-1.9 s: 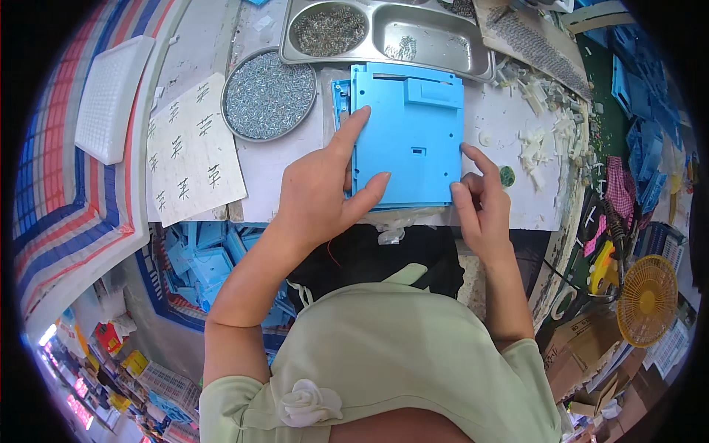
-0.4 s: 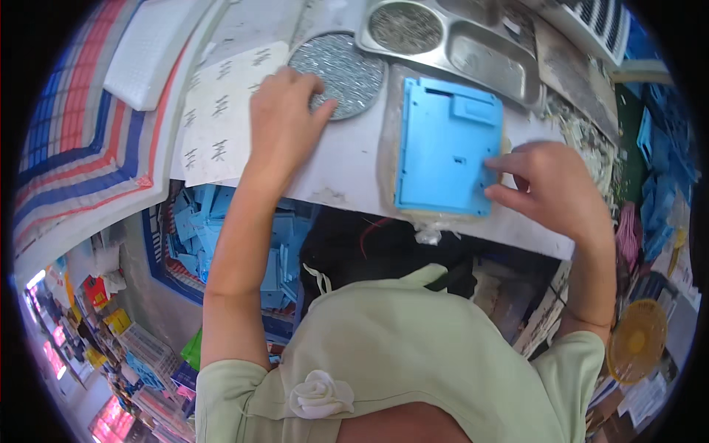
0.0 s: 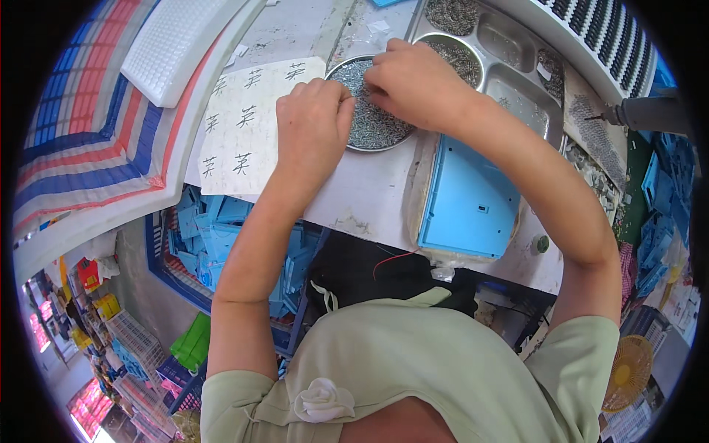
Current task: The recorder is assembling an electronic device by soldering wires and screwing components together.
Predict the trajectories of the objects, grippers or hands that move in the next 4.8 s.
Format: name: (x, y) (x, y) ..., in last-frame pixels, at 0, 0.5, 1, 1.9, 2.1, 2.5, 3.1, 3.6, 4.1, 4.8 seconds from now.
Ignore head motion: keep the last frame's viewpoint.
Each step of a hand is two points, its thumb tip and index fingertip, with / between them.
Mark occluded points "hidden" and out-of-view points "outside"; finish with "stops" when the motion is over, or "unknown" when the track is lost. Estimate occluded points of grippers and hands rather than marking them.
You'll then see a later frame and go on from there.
gray electric screwdriver: (654, 114) (654, 114) (654, 114) (654, 114) (654, 114) (650, 119) (645, 127) (640, 134) (631, 235) (643, 268)
left hand: (350, 101)/(345, 97) (371, 103)/(372, 91) (354, 108)/(344, 111) (453, 147)/(423, 137) (456, 149)/(432, 139) (501, 205)/(506, 191) (349, 118)/(341, 110) (365, 109)/(363, 104) (486, 211)/(490, 204) (493, 217)/(501, 211)
right hand: (379, 94)/(382, 87) (526, 143)/(526, 133) (376, 72)/(381, 68) (526, 148)/(522, 143) (518, 146)/(516, 143) (533, 165)/(531, 153) (540, 177)/(541, 165) (651, 119)/(639, 71) (579, 219)/(589, 181) (629, 285)/(643, 249)

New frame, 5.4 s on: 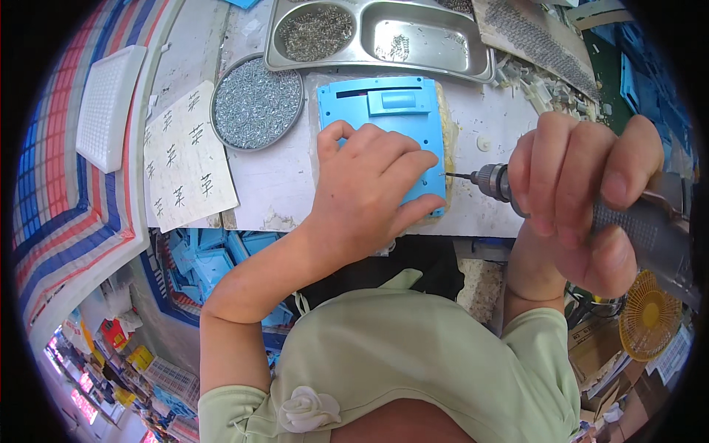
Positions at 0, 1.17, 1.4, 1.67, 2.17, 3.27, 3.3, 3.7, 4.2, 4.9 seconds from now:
gray electric screwdriver: (609, 216) (601, 244) (595, 262) (573, 269) (585, 232) (565, 274) (565, 274) (566, 272) (565, 264) (580, 263)
left hand: (428, 201)/(429, 166) (405, 202)/(400, 197) (404, 208)/(405, 202) (396, 203)/(393, 190) (245, 91)/(237, 92) (348, 173)/(348, 166) (355, 177)/(357, 169) (353, 182)/(359, 169) (350, 192)/(350, 190) (382, 175)/(387, 162)
right hand: (607, 268)/(621, 194) (605, 315)/(634, 238) (579, 339)/(613, 248) (526, 332)/(554, 230) (561, 266)/(566, 182) (482, 277)/(497, 233) (483, 275)/(497, 232) (482, 274)/(498, 230) (486, 268)/(499, 224) (498, 283)/(524, 244)

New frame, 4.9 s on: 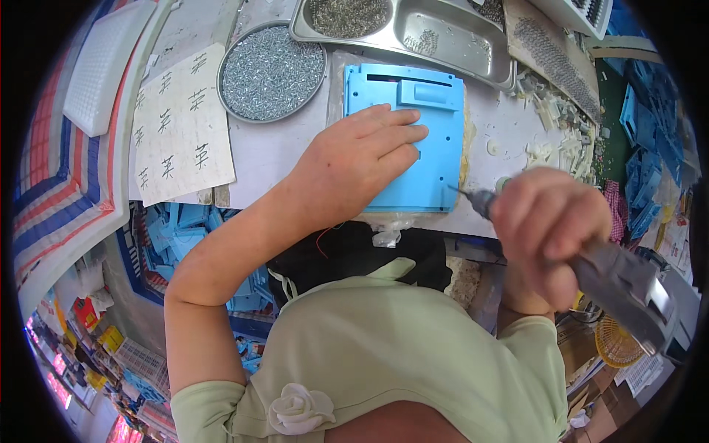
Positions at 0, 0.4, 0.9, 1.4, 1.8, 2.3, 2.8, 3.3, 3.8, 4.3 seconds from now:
gray electric screwdriver: (587, 266) (592, 216) (604, 100) (588, 49) (590, 160) (523, 74) outside (439, 7) (448, 120) (456, 184)
left hand: (397, 165)/(404, 153) (395, 171)/(402, 155) (398, 175)/(404, 160) (404, 165)/(409, 157) (392, 163)/(391, 151) (356, 154)/(358, 144) (374, 177)/(377, 170) (373, 175)/(379, 169) (359, 153)/(359, 144) (313, 115)/(306, 89)
right hand: (525, 278)/(546, 245) (544, 230)/(548, 193) (583, 101)/(581, 97) (562, 47)/(552, 35) (615, 248)/(599, 152) (557, 105)/(502, 44) outside (329, 32)/(377, 31) (516, 162)/(430, 53) (416, 209)/(411, 122)

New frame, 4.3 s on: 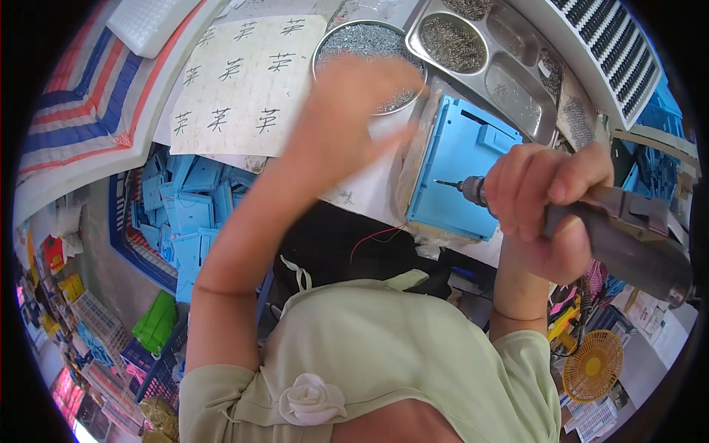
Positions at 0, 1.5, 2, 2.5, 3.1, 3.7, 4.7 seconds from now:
blue device housing with closed cover: (465, 167) (465, 167) (465, 167) (460, 168) (221, 183) hidden hidden
gray electric screwdriver: (587, 227) (539, 310) (622, 265) (612, 264) (642, 277) (642, 216) (669, 195)
left hand: (408, 124)/(414, 99) (365, 163)/(398, 139) (466, 195)/(485, 184) (460, 201)/(476, 187) (196, 209)/(189, 201) outside unknown
right hand: (574, 235)/(561, 184) (452, 296)/(480, 266) (616, 255)/(623, 232) (588, 246)/(584, 230) (640, 275)/(641, 250) (635, 205)/(629, 182) (648, 212)/(673, 229)

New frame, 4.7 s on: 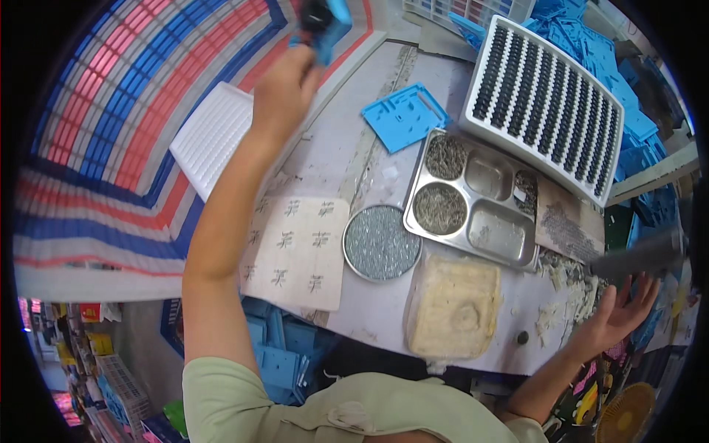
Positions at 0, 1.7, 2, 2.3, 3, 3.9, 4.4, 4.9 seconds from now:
open blue housing with circuit board: (322, 24) (475, 304) stops
small round black component: hidden hidden hidden hidden hidden hidden (605, 186) (479, 332)
left hand: (318, 69)/(312, 62) (461, 353)/(477, 337) (449, 363)/(463, 357) (446, 362)/(463, 357) (411, 362)/(405, 362) (417, 350)/(429, 342) (421, 345)/(430, 335) (421, 343)/(430, 334)
right hand: (618, 286)/(654, 280) (478, 362)/(503, 327) (473, 355)/(480, 330) (471, 346)/(471, 331) (436, 350)/(439, 338) (590, 178)/(591, 173) (609, 185)/(613, 178) (487, 333)/(487, 328)

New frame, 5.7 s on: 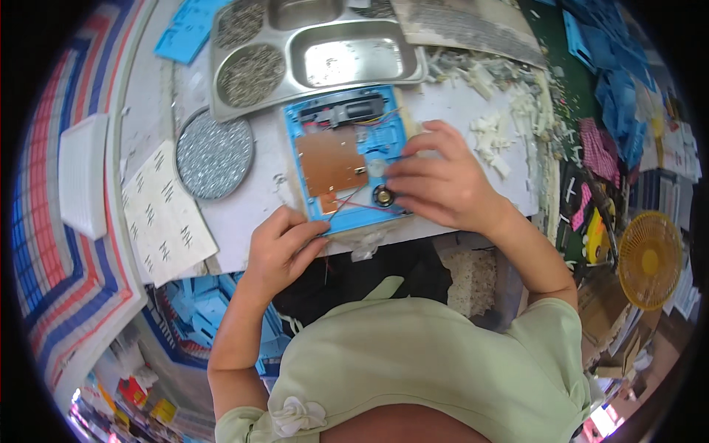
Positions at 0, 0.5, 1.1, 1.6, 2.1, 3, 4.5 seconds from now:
white plastic latch piece: hidden (532, 137) (514, 174) (418, 234) (484, 182) (392, 165) (382, 169)
left hand: (322, 241)/(324, 225) (302, 102)/(301, 94) (311, 57)/(310, 38) (346, 217)/(350, 204) (390, 190)/(393, 173) (350, 155)/(346, 153) (339, 157)/(335, 156)
right hand: (410, 193)/(408, 180) (535, 140)/(541, 134) (507, 186)/(507, 160) (424, 249)/(415, 224) (495, 197)/(471, 163) (418, 174)/(404, 156) (525, 89)/(531, 88)

